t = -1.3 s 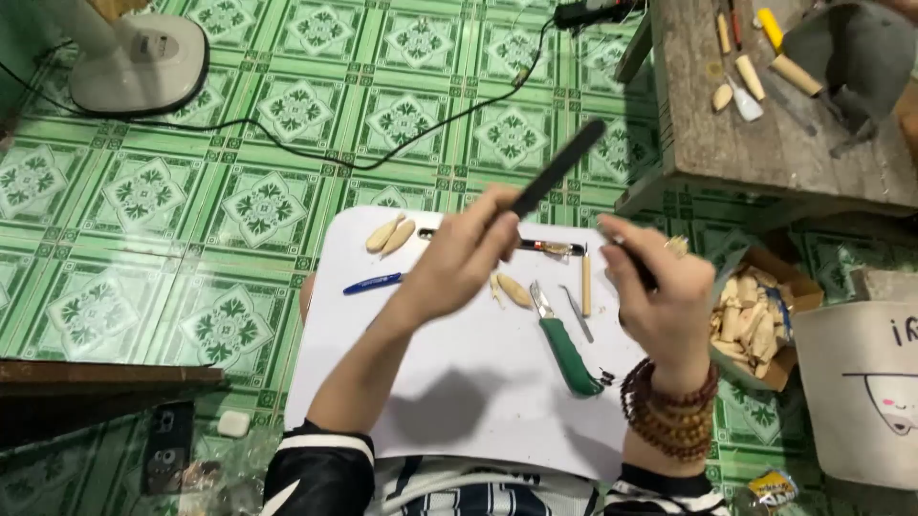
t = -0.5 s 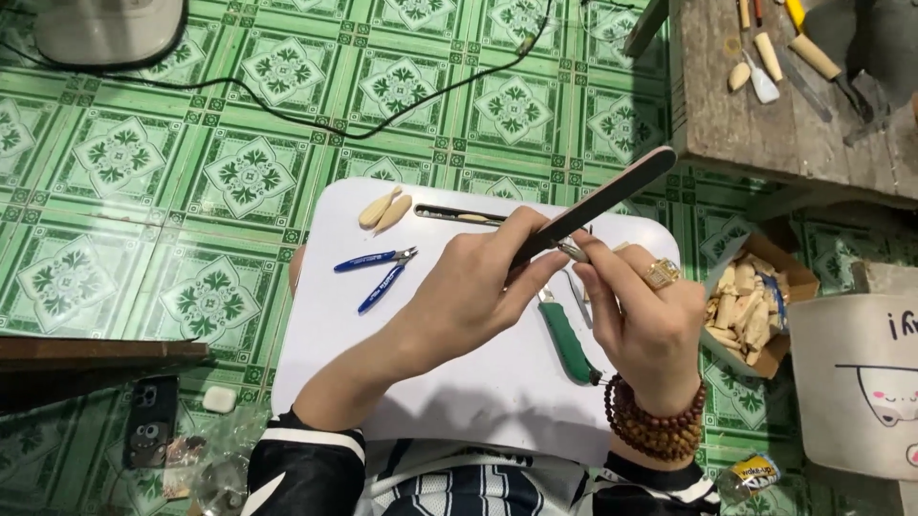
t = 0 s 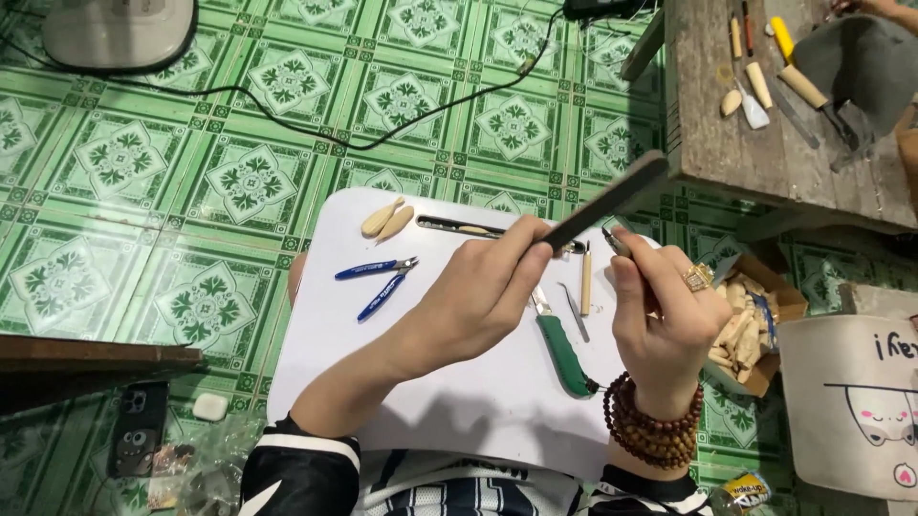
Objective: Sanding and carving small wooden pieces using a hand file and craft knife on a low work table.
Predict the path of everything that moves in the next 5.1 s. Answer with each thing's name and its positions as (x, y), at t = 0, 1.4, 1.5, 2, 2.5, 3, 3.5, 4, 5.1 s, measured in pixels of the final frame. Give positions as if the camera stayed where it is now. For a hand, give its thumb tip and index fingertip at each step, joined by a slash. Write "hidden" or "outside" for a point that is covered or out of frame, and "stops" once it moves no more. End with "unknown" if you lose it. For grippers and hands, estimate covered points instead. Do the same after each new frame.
black emery file: (574, 225) (556, 252) (548, 239) (551, 250) (550, 258) (540, 260) (536, 263) (530, 263) (528, 264)
slim dark craft knife: (631, 261) (661, 250) (643, 258) (606, 265) (606, 272) (620, 267) (603, 272) (590, 279) (581, 278)
left hand: (543, 242)/(555, 257) (554, 272)/(548, 271) (550, 259)/(549, 258) (547, 255)/(554, 265) (546, 262)/(553, 271) (540, 271)/(557, 259) (552, 278)/(553, 264) (547, 275)/(547, 262) (543, 277)/(538, 266)
right hand: (617, 256)/(610, 234) (651, 244)/(654, 222) (639, 260)/(638, 238) (595, 261)/(595, 255) (589, 268)/(592, 264) (609, 271)/(609, 248) (595, 273)/(598, 254) (580, 283)/(585, 258) (570, 283)/(579, 266)

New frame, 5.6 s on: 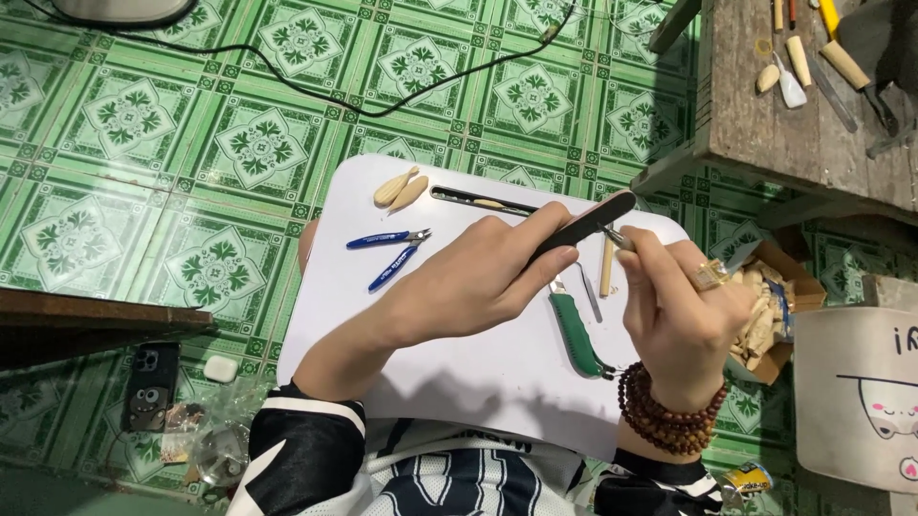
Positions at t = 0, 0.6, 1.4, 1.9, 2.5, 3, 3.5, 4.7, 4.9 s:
black emery file: (554, 242) (555, 242) (554, 246) (556, 230) (561, 238) (532, 236) (470, 336) (478, 345) (478, 345)
slim dark craft knife: (631, 251) (622, 258) (625, 256) (642, 249) (625, 253) (635, 259) (513, 325) stops
left hand: (569, 256)/(570, 246) (570, 257)/(570, 241) (572, 260)/(573, 240) (571, 242)/(570, 237) (580, 255)/(576, 238) (538, 238)/(558, 225) (480, 315)/(476, 274) (488, 338)/(495, 289) (491, 338)/(498, 296)
right hand: (623, 254)/(628, 233) (614, 257)/(620, 235) (615, 264)/(622, 234) (638, 253)/(653, 221) (620, 252)/(634, 230) (622, 249)/(623, 225) (521, 330)/(506, 315) (527, 344)/(503, 318) (535, 340)/(508, 312)

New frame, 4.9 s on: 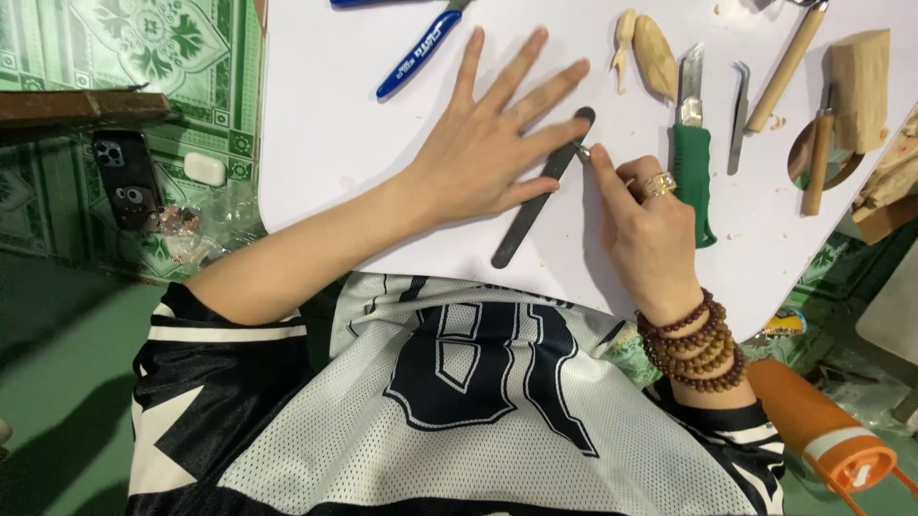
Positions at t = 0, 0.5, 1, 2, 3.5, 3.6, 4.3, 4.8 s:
left hand: (564, 188)/(593, 122) (561, 186)/(582, 138) (561, 184)/(580, 124) (553, 203)/(582, 122) stops
right hand: (629, 192)/(600, 147) (630, 194)/(598, 147) (623, 190)/(590, 142) (599, 184)/(578, 147) (619, 174)/(588, 145) (580, 196)/(573, 162) (592, 192)/(575, 160) (597, 182)/(577, 159)

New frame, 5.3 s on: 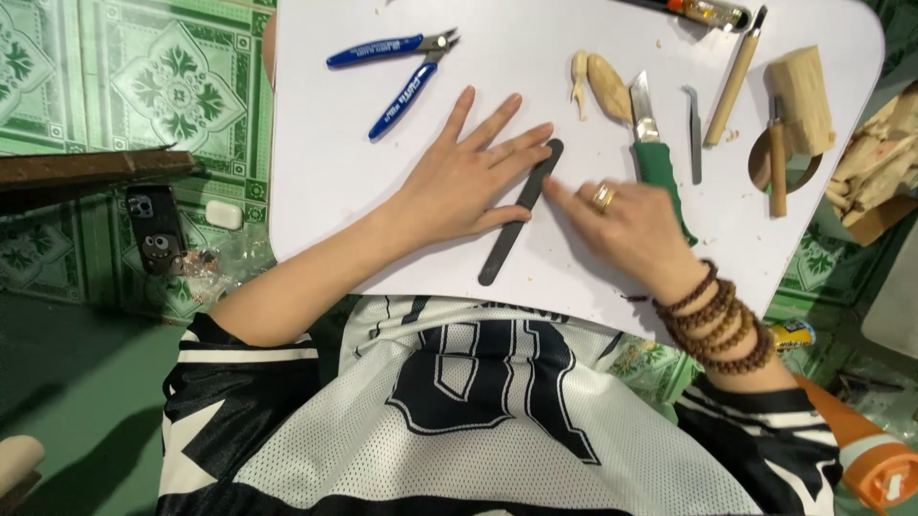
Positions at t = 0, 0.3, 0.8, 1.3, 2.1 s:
slim dark craft knife: hidden (607, 208) (677, 294) (679, 333) (662, 317)
left hand: (532, 220)/(549, 146) (535, 219)/(549, 147) (639, 327)/(650, 288) (673, 367)/(685, 338) (661, 361)/(679, 340)
right hand: (576, 196)/(550, 176) (608, 211)/(596, 185) (661, 287)/(682, 274) (674, 314)/(695, 323) (625, 312)/(615, 294)

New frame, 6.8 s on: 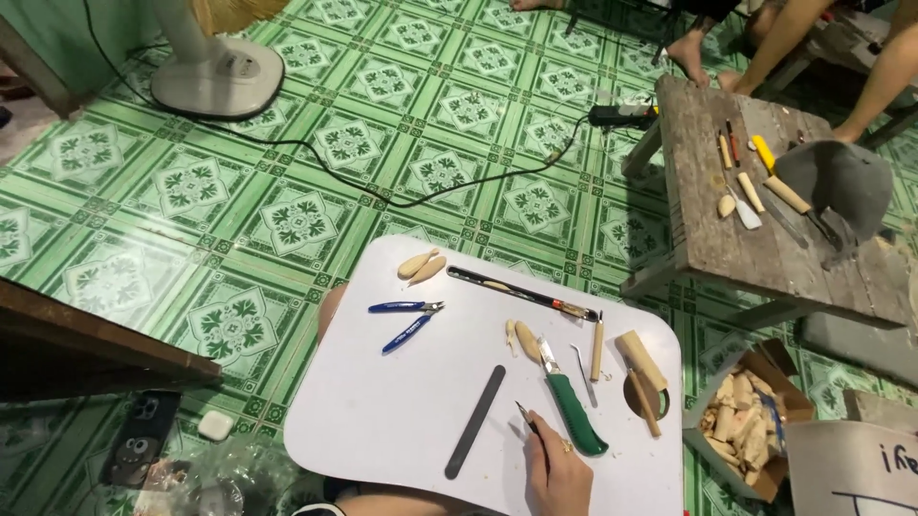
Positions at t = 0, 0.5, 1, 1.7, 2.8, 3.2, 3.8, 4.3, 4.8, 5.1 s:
black emery file: (475, 421) (475, 421) (475, 421) (480, 401) (485, 344) (533, 282) (529, 317) (532, 319) (524, 314) (474, 351)
slim dark craft knife: (535, 430) (537, 428) (550, 429) (585, 376) (594, 295) (613, 314) (584, 333) (583, 333) (597, 339) (550, 357)
right hand: (537, 440)/(532, 415) (538, 438)/(533, 413) (552, 411)/(524, 393) (593, 367)/(570, 349) (608, 277)/(575, 264) (605, 305)/(596, 276) (575, 332)/(582, 310) (581, 331)/(590, 316) (590, 328)/(601, 315) (537, 346)/(525, 325)

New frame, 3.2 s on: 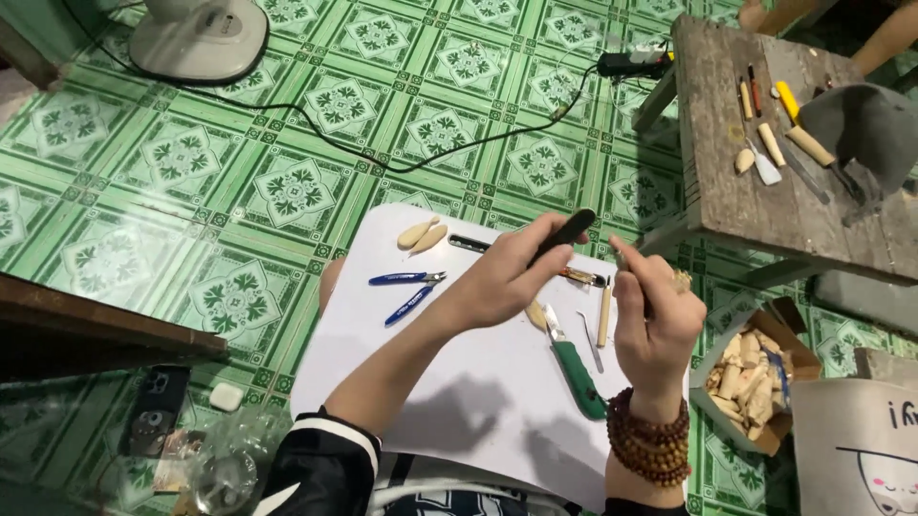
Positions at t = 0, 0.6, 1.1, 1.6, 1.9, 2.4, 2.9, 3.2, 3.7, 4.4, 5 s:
black emery file: (545, 247) (541, 286) (545, 290) (535, 282) (480, 316) (466, 353) stops
slim dark craft knife: (633, 280) (600, 302) (600, 303) (615, 308) (560, 322) (513, 337) (515, 335) (510, 344) (514, 348) (508, 405) (514, 391)
left hand: (566, 250)/(582, 241) (581, 307)/(578, 278) (577, 299)/(571, 286) (570, 293)/(567, 263) (488, 308)/(487, 305) (482, 322)/(480, 302) (478, 362)/(483, 332) (483, 379)/(482, 346) (475, 377)/(479, 346) (506, 392)/(506, 390) (505, 381)/(500, 348)
right hand: (624, 271)/(614, 238) (591, 300)/(599, 277) (598, 300)/(608, 283) (607, 296)/(620, 282) (546, 312)/(534, 289) (522, 340)/(504, 315) (521, 342)/(500, 320) (520, 348)/(498, 323) (511, 350)/(503, 337) (516, 411)/(496, 427) (503, 389)/(496, 380)

